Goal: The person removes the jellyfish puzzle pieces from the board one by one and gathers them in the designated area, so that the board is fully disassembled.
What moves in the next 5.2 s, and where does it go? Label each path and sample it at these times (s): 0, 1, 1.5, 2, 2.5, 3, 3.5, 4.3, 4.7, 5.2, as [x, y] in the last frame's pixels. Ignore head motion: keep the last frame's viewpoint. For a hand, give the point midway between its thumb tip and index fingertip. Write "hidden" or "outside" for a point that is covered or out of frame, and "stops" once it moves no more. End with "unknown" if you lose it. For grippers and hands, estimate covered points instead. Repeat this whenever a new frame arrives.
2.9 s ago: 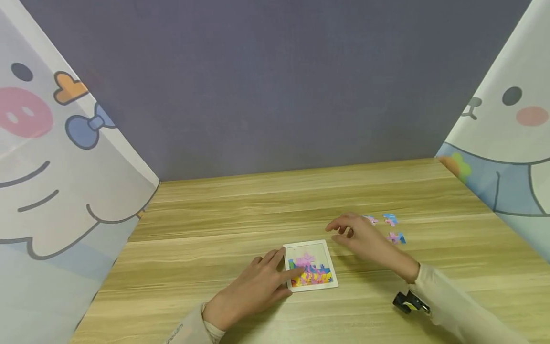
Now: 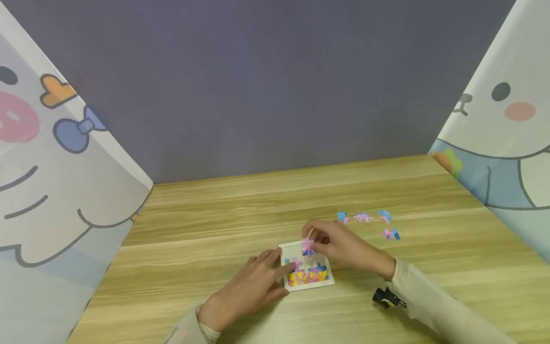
pink and purple puzzle piece: [308, 248] [337, 239] [357, 224] [366, 221] [366, 226] [367, 231] [367, 234] stops
right hand: [307, 247] [339, 237] [360, 224] [371, 219] [373, 224] [373, 230] stops

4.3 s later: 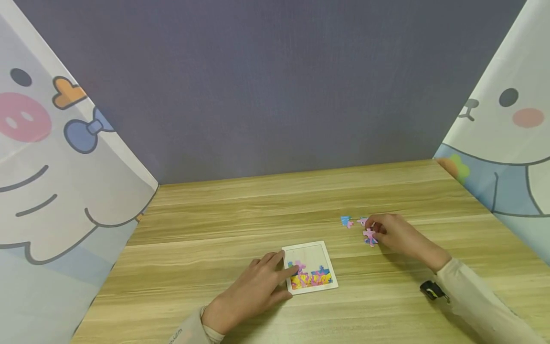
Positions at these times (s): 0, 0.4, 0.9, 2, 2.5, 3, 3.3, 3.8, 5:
left hand: [296, 287] [296, 287] [295, 288] [298, 308] stops
right hand: [373, 235] [372, 237] [373, 237] [329, 236] [297, 262] [294, 272] [293, 272] [293, 272] [295, 261]

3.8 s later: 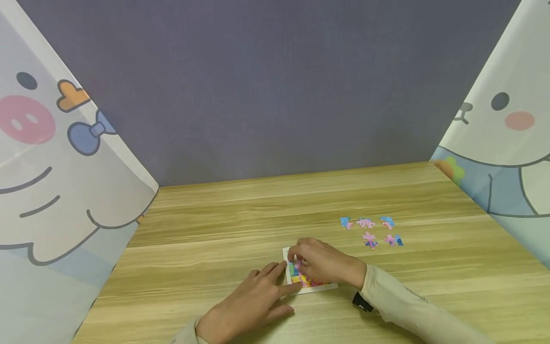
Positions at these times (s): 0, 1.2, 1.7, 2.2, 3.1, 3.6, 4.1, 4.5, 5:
green and pink puzzle piece: [295, 269] [298, 257] [298, 258] [303, 260] [328, 247] [342, 238] [351, 234] [352, 237] [351, 239]
right hand: [293, 271] [296, 261] [295, 262] [302, 263] [329, 248] [344, 240] [351, 235] [354, 237] [353, 241]

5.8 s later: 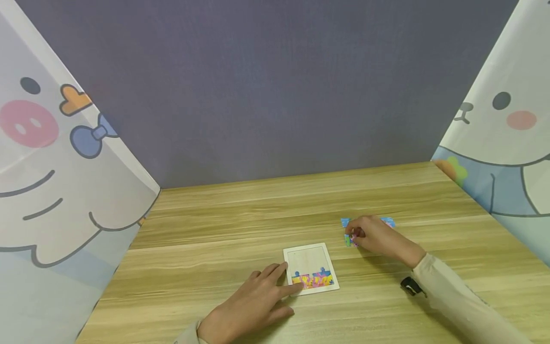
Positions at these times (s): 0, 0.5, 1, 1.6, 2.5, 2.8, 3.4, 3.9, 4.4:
right hand: [352, 242] [352, 243] [345, 242] [329, 263] [324, 284] [328, 283] [327, 283] [328, 281] [329, 272]

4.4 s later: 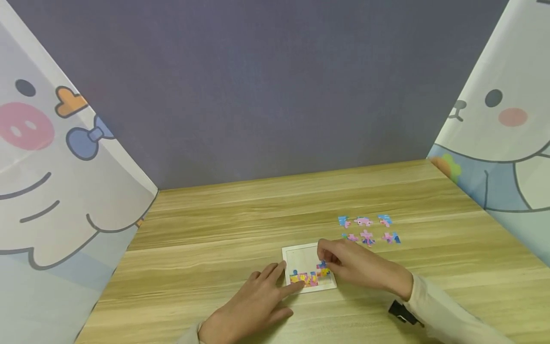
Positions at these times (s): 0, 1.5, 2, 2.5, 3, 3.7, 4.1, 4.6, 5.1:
blue and yellow corner puzzle piece: [323, 269] [379, 260] [390, 260] [397, 261] [399, 260] stops
right hand: [326, 269] [382, 260] [393, 260] [401, 261] [401, 260] [403, 263] [404, 264] [398, 258] [373, 245]

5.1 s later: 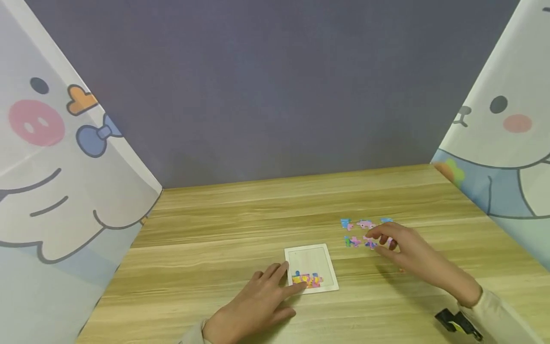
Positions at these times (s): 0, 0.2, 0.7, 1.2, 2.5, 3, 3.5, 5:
pink and yellow puzzle piece: [314, 281] [314, 281] [314, 281] [314, 281] [311, 282] [311, 281] [311, 281] [354, 251]
right hand: [376, 247] [358, 249] [326, 258] [315, 286] [315, 290] [315, 289] [315, 282] [361, 255]

